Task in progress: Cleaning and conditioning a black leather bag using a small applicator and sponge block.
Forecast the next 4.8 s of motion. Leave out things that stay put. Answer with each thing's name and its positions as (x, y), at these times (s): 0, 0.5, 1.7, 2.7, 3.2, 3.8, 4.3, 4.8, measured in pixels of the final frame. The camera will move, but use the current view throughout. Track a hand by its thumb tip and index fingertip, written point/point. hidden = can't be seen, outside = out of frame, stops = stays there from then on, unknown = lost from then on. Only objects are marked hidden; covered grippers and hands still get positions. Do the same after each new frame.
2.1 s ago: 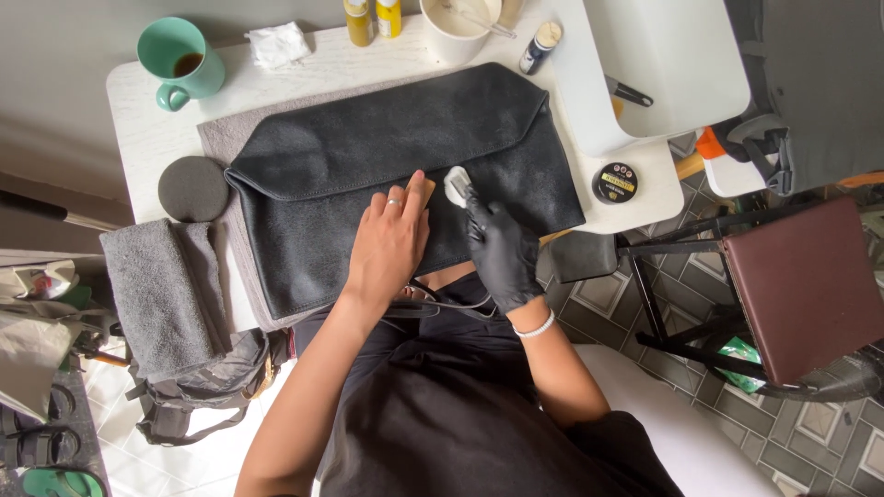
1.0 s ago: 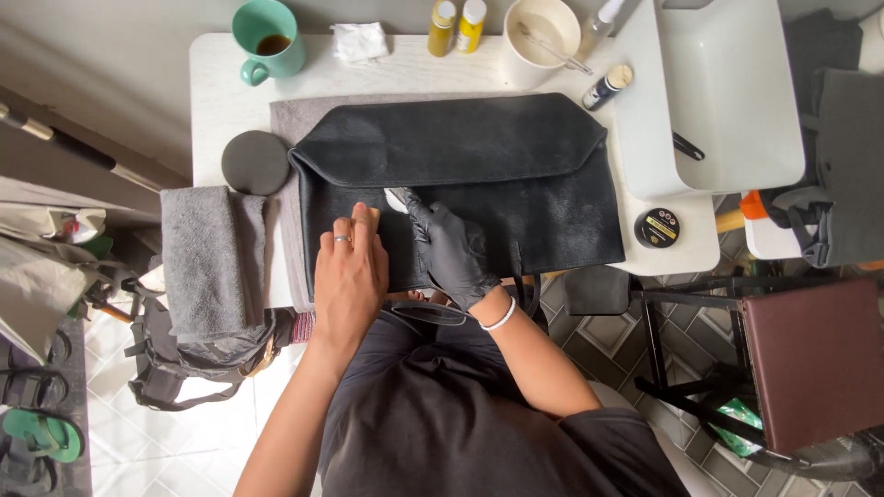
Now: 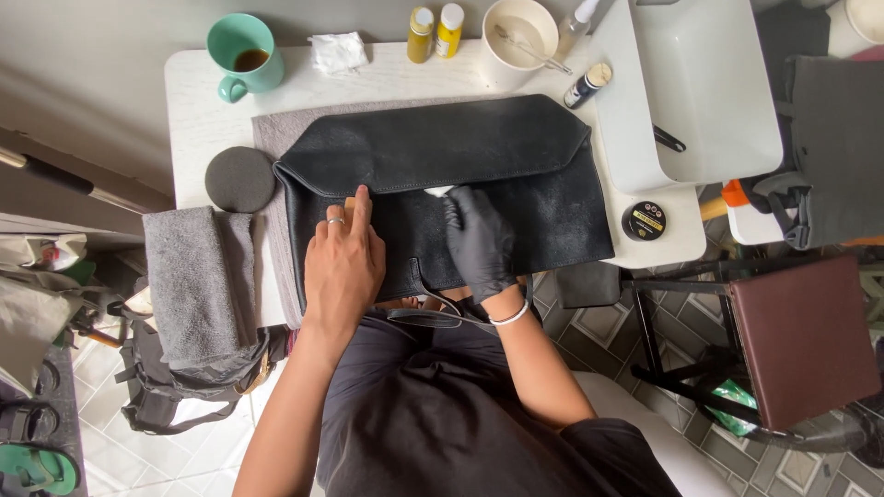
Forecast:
white applicator with black handle: (442, 193) (458, 190) (489, 184) (477, 189) (479, 187) (488, 188) (497, 189) (516, 184)
tan sponge block: (351, 206) (355, 206) (345, 228) (338, 213) (328, 214) (318, 216) (352, 232) (362, 239)
left hand: (368, 235)/(362, 194) (371, 236)/(363, 194) (355, 250)/(329, 225) (353, 236)/(323, 216) (342, 236)/(312, 219) (335, 235)/(305, 217) (366, 252)/(337, 232) (374, 256)/(345, 235)
right hand: (448, 204)/(449, 199) (460, 200)/(463, 198) (493, 193)/(495, 191) (481, 202)/(483, 197) (484, 199)/(485, 196) (491, 200)/(494, 196) (502, 198)/(504, 196) (514, 192)/(516, 190)

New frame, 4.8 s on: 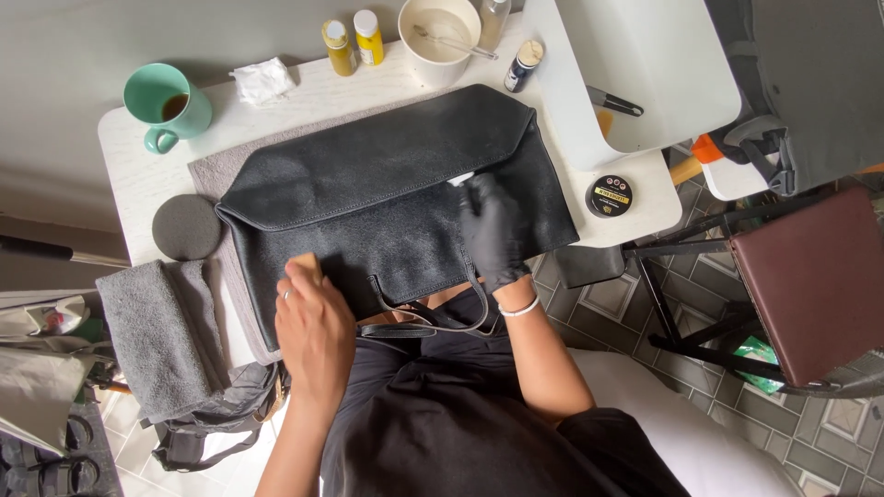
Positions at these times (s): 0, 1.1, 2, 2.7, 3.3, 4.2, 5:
white applicator with black handle: (463, 181) (468, 182) (514, 157) (491, 162) (473, 173) (432, 188) (341, 221)
tan sponge block: (307, 266) (379, 239) (403, 244) (386, 236) (320, 240) (272, 260) (285, 279)
left hand: (322, 281)/(288, 265) (395, 256)/(366, 231) (413, 264)/(391, 239) (399, 257)/(373, 235) (341, 257)/(308, 238) (297, 279)/(262, 262) (301, 297)/(269, 281)
right hand: (463, 189)/(464, 187) (467, 186)/(471, 184) (512, 171)/(514, 166) (492, 175)/(495, 175) (472, 180)/(472, 180) (433, 198)/(433, 195) (346, 228)/(347, 225)

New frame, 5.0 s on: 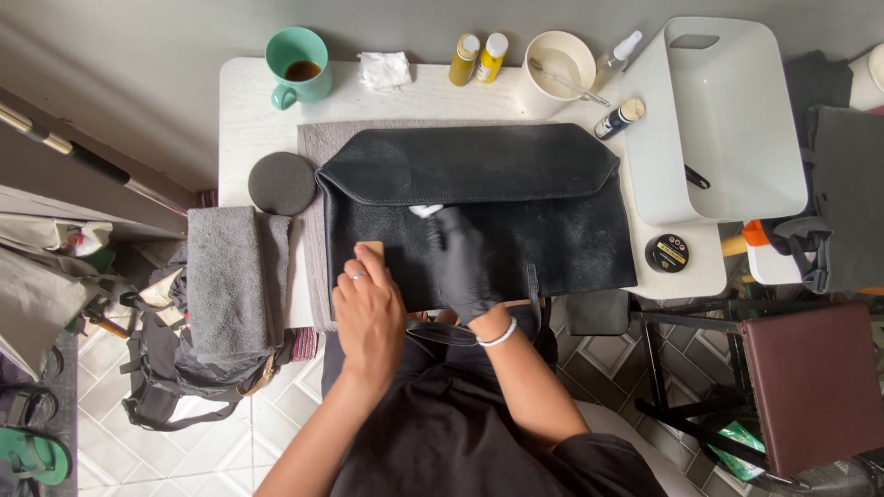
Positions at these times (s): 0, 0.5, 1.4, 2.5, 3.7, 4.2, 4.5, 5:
white applicator with black handle: (428, 213) (447, 209) (424, 212) (445, 214) (496, 213) (514, 219) (483, 212) (526, 217)
tan sponge block: (372, 253) (355, 255) (361, 250) (371, 255) (367, 257) (388, 254) (448, 239) (436, 235)
left hand: (381, 272)/(357, 250) (370, 274)/(342, 252) (377, 270)/(349, 249) (386, 273)/(356, 253) (386, 275)/(358, 254) (404, 273)/(376, 250) (451, 260)/(431, 233) (447, 254)/(425, 231)
right hand: (432, 220)/(432, 217) (453, 221)/(453, 221) (431, 220)/(430, 216) (449, 227)/(450, 219) (494, 226)/(494, 225) (515, 234)/(513, 239) (492, 222)/(488, 229) (530, 234)/(526, 237)

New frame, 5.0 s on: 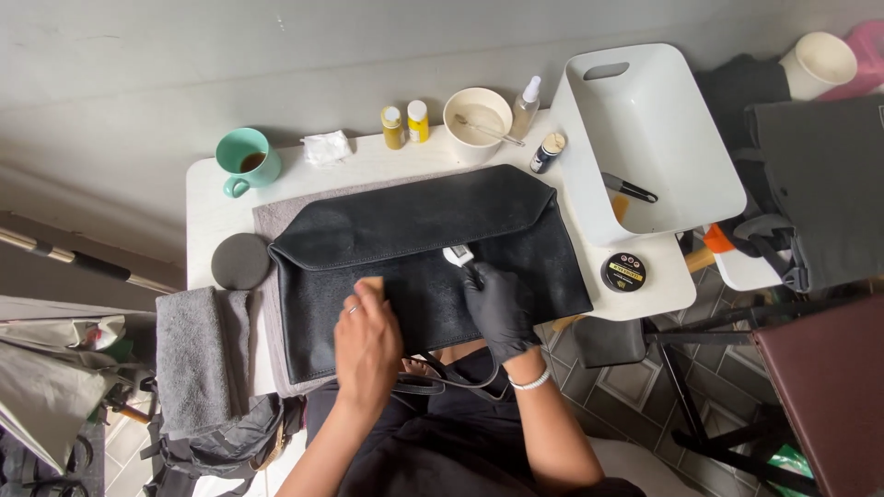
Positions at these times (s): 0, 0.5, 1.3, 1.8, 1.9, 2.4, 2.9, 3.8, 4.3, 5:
white applicator with black handle: (460, 257) (476, 252) (471, 249) (483, 244) (504, 237) (506, 241) (445, 253) (462, 248) (489, 289) (414, 285)
tan sponge block: (372, 287) (388, 287) (455, 273) (434, 270) (423, 269) (294, 287) (368, 276) (347, 279) (368, 273) (307, 322)
left hand: (384, 304)/(360, 285) (397, 307)/(375, 286) (461, 294)/(442, 270) (437, 287)/(418, 266) (427, 287)/(406, 266) (308, 300)/(288, 294) (380, 295)/(354, 275) (348, 302)/(334, 282) (366, 298)/(355, 273) (319, 331)/(293, 321)
right hand: (465, 272)/(466, 276) (481, 266)/(484, 284) (476, 259)/(480, 259) (488, 250)/(489, 260) (504, 245)/(506, 257) (501, 244)/(506, 258) (451, 263)/(453, 265) (466, 261)/(467, 265) (494, 317)/(500, 311) (425, 309)/(426, 307)

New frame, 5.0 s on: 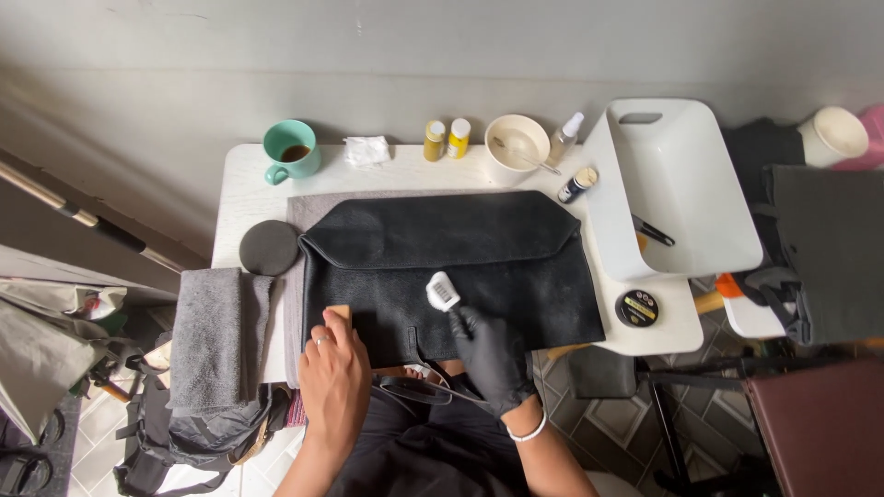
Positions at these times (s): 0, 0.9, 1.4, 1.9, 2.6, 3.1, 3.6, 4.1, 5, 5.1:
white applicator with black handle: (445, 294) (412, 274) (466, 309) (395, 269) (482, 269) (383, 275) (439, 271) (466, 263) (519, 274) (518, 272)
tan sponge block: (338, 316) (327, 327) (333, 278) (324, 321) (343, 268) (329, 298) (345, 275) (343, 279) (345, 270) (346, 271)
left hand: (349, 327)/(326, 313) (340, 341)/(312, 325) (342, 292)/(320, 277) (338, 338)/(312, 321) (359, 278)/(332, 266) (344, 310)/(319, 303) (357, 291)/(333, 279) (357, 300)/(333, 284) (358, 289)/(335, 275) (360, 291)/(336, 276)
right hand: (454, 318)/(453, 317) (417, 289)/(420, 288) (472, 332)/(472, 336) (401, 280)/(404, 285) (485, 282)/(485, 290) (390, 286)/(393, 291) (443, 282)/(443, 287) (464, 275)/(469, 280) (523, 293)/(530, 286) (522, 290)/(530, 285)

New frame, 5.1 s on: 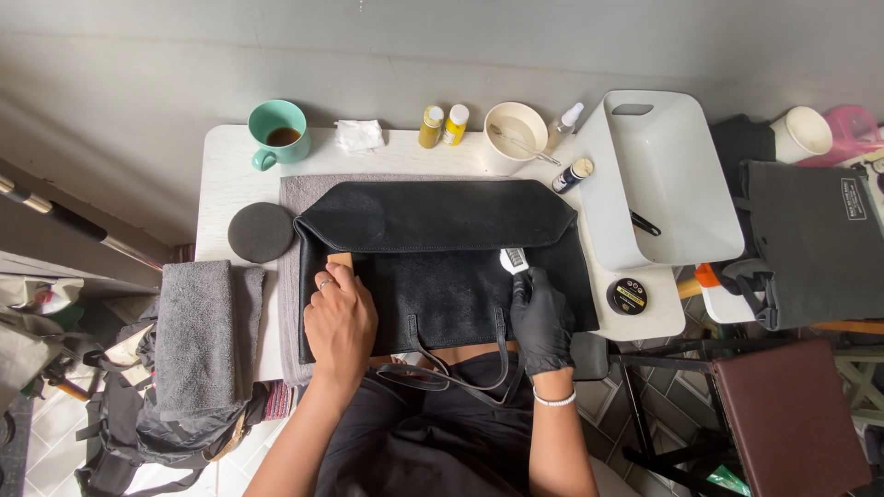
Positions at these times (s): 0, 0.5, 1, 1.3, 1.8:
white applicator with black handle: (515, 262) (445, 254) (456, 313) (486, 301) (451, 322)
tan sponge block: (341, 262) (328, 289) (315, 330) (335, 290) (321, 332)
left hand: (356, 283)/(330, 268) (343, 308)/(316, 296) (332, 344)/(301, 336) (348, 303)/(322, 294) (340, 348)/(309, 338)
right hand: (520, 281)/(526, 276) (449, 262)/(454, 270) (467, 342)/(467, 331) (488, 325)/(492, 332) (461, 346)/(462, 348)

